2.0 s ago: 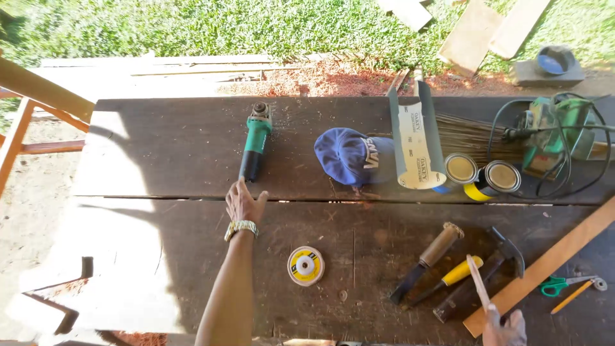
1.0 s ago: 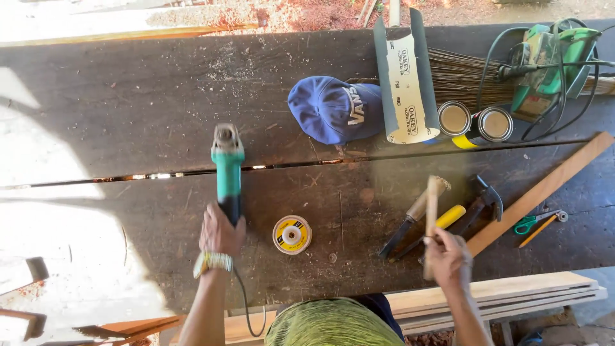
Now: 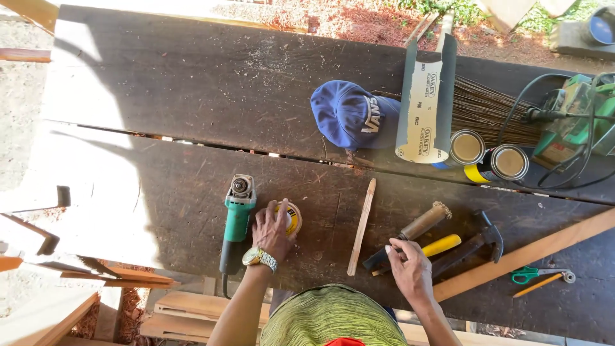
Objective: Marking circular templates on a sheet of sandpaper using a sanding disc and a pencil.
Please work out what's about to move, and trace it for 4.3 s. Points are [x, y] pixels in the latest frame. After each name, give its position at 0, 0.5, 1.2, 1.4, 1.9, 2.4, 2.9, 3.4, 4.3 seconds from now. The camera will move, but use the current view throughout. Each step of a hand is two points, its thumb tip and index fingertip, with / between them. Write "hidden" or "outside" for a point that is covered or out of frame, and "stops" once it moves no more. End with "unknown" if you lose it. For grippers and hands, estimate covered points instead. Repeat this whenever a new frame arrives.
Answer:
yellow sanding disc backing pad: [287, 218] [271, 232] [230, 272] [238, 268] [314, 269] [324, 273] [282, 223] [300, 232] [300, 232]
round sandpaper cutout: hidden [292, 219] [267, 238] [270, 245] [310, 274] hidden hidden hidden hidden
yellow pencil: [538, 284] [538, 284] [538, 284] [538, 284] [538, 284] [538, 284] [538, 284] [564, 296] [403, 260]
curled sandpaper sheet: [426, 104] [426, 104] [426, 104] [426, 104] [426, 104] [426, 104] [426, 104] [426, 104] [402, 186]
left hand: [294, 239]/[285, 199] [258, 240]/[268, 219] [179, 284]/[223, 259] [191, 273]/[231, 255] [311, 293]/[312, 250] [335, 305]/[342, 256] [313, 242]/[293, 203] [410, 183]/[387, 152] [369, 249]/[363, 229]
right hand: [389, 248]/[393, 240] [384, 235]/[385, 224] [282, 243]/[288, 211] [286, 243]/[298, 220] [325, 258]/[323, 260] [351, 274]/[340, 273] [501, 269]/[500, 269] [561, 293]/[562, 301] [389, 259]/[404, 226]

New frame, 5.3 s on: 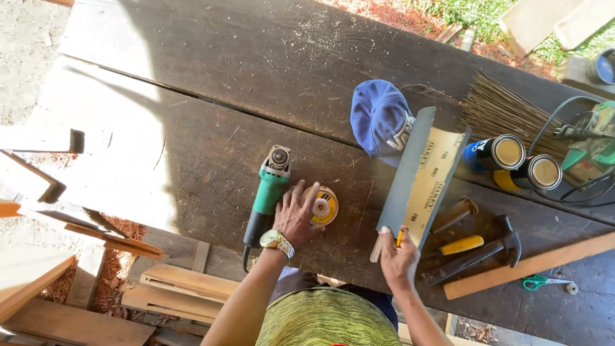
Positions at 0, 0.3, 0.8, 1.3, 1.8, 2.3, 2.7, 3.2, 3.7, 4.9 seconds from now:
green angle grinder: [267, 195] [264, 187] [218, 170] [194, 174] stops
yellow sanding disc backing pad: [322, 206] [322, 206] [322, 206] [322, 206] [315, 206] [324, 221] [349, 219] [354, 213] [337, 232] [344, 231]
yellow pencil: [400, 237] [402, 278] [328, 235] [323, 240] [325, 233] [327, 225] [363, 230] hidden hidden hidden
curled sandpaper sheet: [424, 181] [413, 183] [332, 149] [312, 145] [331, 130] [313, 120] [353, 161] [345, 181] [349, 184] [355, 185]
blue Vans cap: [382, 121] [382, 121] [382, 121] [382, 121] [382, 121] [382, 121] [382, 121] [382, 121] [382, 121] [382, 42]
left hand: [318, 224]/[315, 183] [274, 207]/[249, 176] [240, 179]/[213, 157] [296, 178]/[281, 153] [305, 166]/[295, 137] [296, 158]/[283, 131] [327, 189]/[322, 162] [314, 208]/[310, 189] [280, 206]/[280, 192] [353, 27]/[363, 7]
right hand: [386, 230]/[387, 233] [385, 260]/[385, 258] [333, 227]/[330, 201] [317, 241]/[326, 221] [308, 227]/[326, 195] [314, 241]/[330, 206] [339, 235]/[352, 211] [342, 238]/[352, 214] [328, 254]/[347, 217] [343, 246]/[359, 213]

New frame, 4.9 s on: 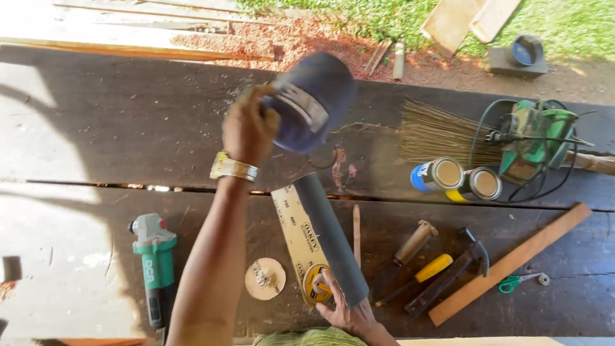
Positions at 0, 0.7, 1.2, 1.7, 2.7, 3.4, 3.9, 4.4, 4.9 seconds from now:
yellow sanding disc backing pad: [319, 283] [315, 282] [303, 283] [309, 280] [305, 280] stops
yellow pencil: hidden hidden hidden hidden [320, 266] [318, 264] [319, 264] [338, 227] [301, 279]
curled sandpaper sheet: [316, 240] [307, 246] [297, 242] [305, 239] stops
blue Vans cap: [307, 101] [153, 156] [148, 190] stops
left hand: [268, 111]/[272, 92] [137, 171]/[120, 149] [295, 319]/[289, 291] [295, 315]/[290, 301] [292, 309]/[287, 297] [325, 310]/[308, 286] [331, 309]/[307, 285] [326, 305]/[309, 283] [327, 302]/[311, 280]
right hand: [319, 307]/[327, 268] [314, 304]/[316, 267] [312, 297]/[307, 271] [317, 292]/[311, 263] [314, 289]/[305, 260] [317, 275]/[304, 257] [319, 275]/[305, 258] [334, 219]/[327, 228] [298, 286]/[294, 286]

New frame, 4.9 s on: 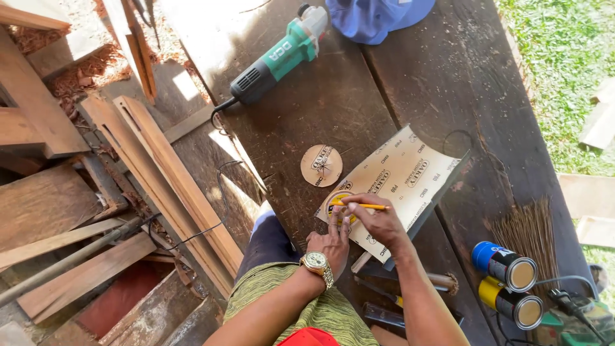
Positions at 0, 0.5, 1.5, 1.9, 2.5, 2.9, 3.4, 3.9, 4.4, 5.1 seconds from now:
yellow sanding disc backing pad: [341, 207] [340, 204] [341, 206] [342, 206] [344, 206] [344, 206] [343, 210] [348, 217] [350, 216] [343, 214]
yellow pencil: [360, 205] [348, 208] [352, 203] [352, 204] [365, 199] [380, 209] [376, 234] [365, 244] [354, 238] [375, 231]
left hand: [336, 241]/[343, 216] [342, 235]/[343, 217] [338, 240]/[346, 217] [337, 238]/[346, 216] [337, 235]/[346, 216] [335, 236]/[346, 215] [335, 239]/[345, 218] [329, 230]/[341, 214] [328, 229]/[341, 215] [320, 226]/[335, 211]
right hand: [353, 206]/[348, 202] [340, 213]/[338, 207] [343, 205]/[343, 199] [345, 206]/[343, 201] [358, 201]/[355, 193] [371, 210]/[369, 200] [370, 235]/[369, 229] [357, 248]/[355, 241] [346, 240]/[344, 235] [369, 234]/[369, 228]

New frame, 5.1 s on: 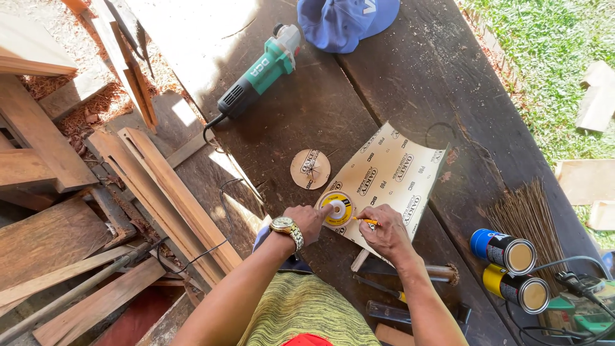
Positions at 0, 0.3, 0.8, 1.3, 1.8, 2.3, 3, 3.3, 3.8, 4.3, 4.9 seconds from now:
yellow sanding disc backing pad: [335, 209] [335, 209] [339, 208] [335, 207] [338, 209] [338, 208] [338, 208] [338, 209] [337, 211] [352, 196] [354, 177]
yellow pencil: [366, 221] [371, 211] [352, 193] [331, 208] [353, 201] [355, 210] [352, 213] [350, 214] hidden hidden hidden
left hand: [314, 221]/[328, 207] [326, 232]/[325, 229] [343, 242]/[330, 220] [344, 249]/[339, 240] [341, 246]/[336, 236] [333, 244]/[333, 234] [332, 239]/[324, 208] [328, 242]/[327, 237] [318, 243]/[317, 244] [297, 235]/[291, 239] [293, 232]/[285, 239]
right hand: [361, 225]/[360, 219] [364, 212]/[361, 206] [342, 195]/[341, 191] [327, 214]/[325, 208] [345, 205]/[343, 203] [349, 214]/[348, 208] [346, 217]/[344, 211] [345, 216]/[343, 211] [341, 226]/[351, 195] [341, 217]/[370, 183] [345, 197]/[370, 164]

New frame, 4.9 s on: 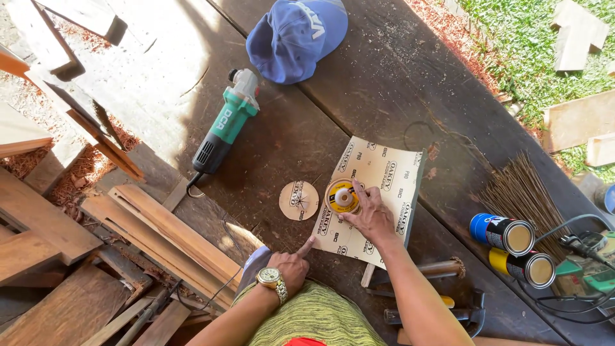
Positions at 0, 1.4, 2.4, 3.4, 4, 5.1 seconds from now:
yellow pencil: hidden hidden hidden [371, 180] [337, 186] [372, 183]
left hand: [300, 268]/[294, 276] [301, 266]/[297, 272] [316, 257]/[315, 256] [342, 237]/[340, 236] stops
right hand: [340, 219]/[355, 180] [344, 218]/[354, 177] [342, 216]/[355, 176] [362, 184]/[361, 187] [337, 185]/[336, 183] [368, 184]/[365, 180]

